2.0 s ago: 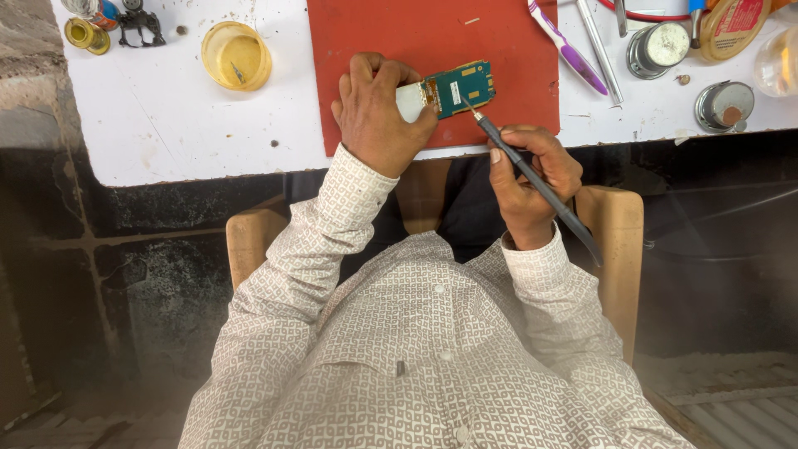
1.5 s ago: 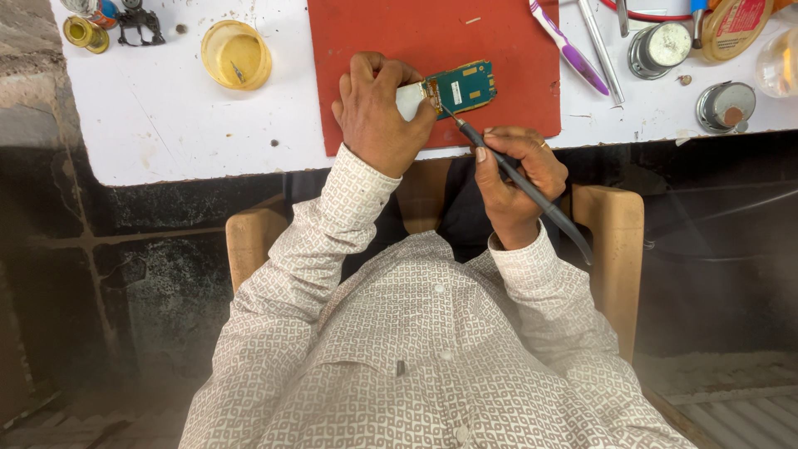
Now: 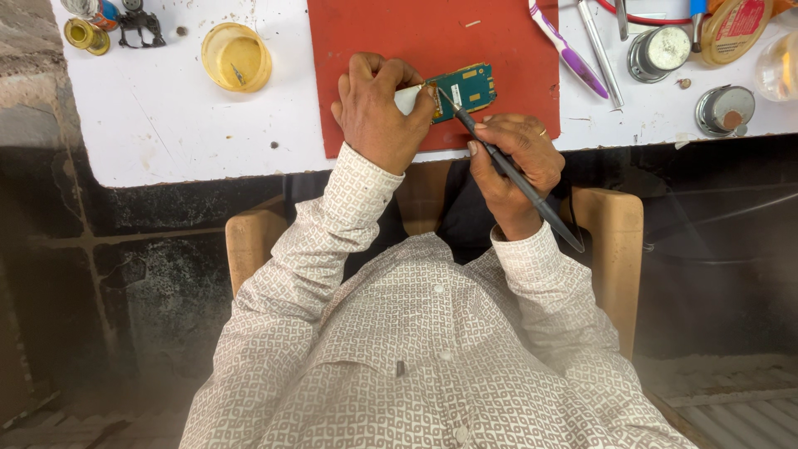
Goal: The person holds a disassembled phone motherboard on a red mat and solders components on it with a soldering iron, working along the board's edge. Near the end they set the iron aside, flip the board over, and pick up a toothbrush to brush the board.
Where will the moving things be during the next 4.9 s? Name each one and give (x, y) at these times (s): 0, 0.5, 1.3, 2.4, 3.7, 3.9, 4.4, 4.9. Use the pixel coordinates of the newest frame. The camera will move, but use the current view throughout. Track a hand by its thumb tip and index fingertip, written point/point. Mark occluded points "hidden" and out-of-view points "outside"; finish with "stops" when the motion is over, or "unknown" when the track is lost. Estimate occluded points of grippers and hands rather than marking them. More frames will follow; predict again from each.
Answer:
black soldering iron: (503, 162) (505, 152) (506, 150) (526, 154) (506, 151) stops
right hand: (472, 140)/(479, 130) (481, 131)/(489, 123) (483, 127)/(489, 119) (513, 130)/(512, 121) (475, 130)/(486, 123) stops

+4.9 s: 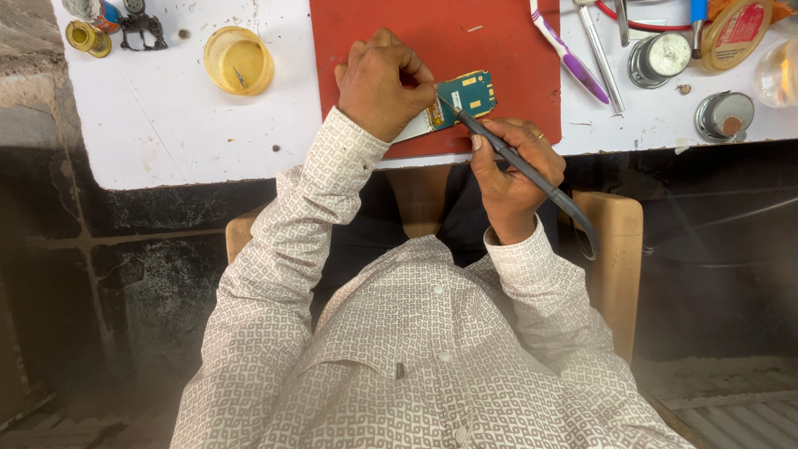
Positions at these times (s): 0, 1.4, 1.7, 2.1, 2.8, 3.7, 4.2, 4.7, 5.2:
left hand: (430, 91)/(420, 91) (430, 91)/(420, 90) (432, 91)/(419, 90) (431, 91)/(419, 91) (429, 90)/(417, 90) (433, 107)/(420, 95) (432, 104)/(421, 93) (436, 104)/(422, 94) (447, 106)/(421, 95)

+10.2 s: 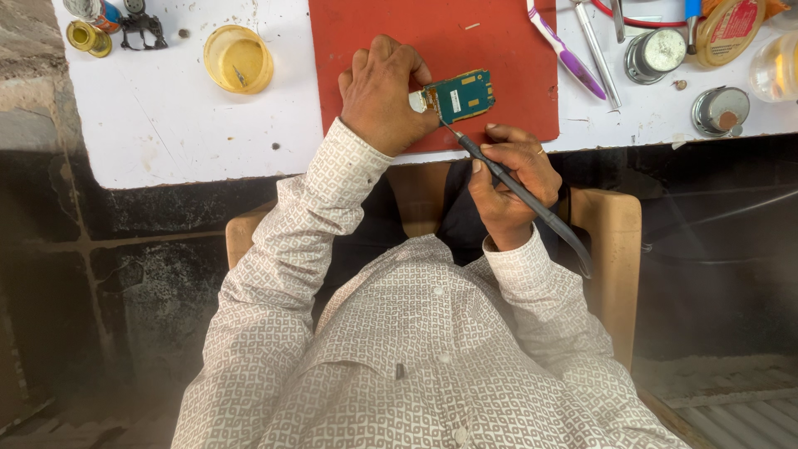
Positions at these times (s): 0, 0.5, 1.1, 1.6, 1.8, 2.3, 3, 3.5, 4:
black soldering iron: (506, 178) (505, 179) (507, 178) (516, 177) (512, 177) (599, 180) (512, 178) stops
right hand: (476, 155)/(486, 150) (474, 156)/(484, 150) (477, 153)/(488, 148) (491, 154)/(501, 147) (489, 155)/(500, 149) (570, 147)/(583, 145) (480, 155)/(490, 150) stops

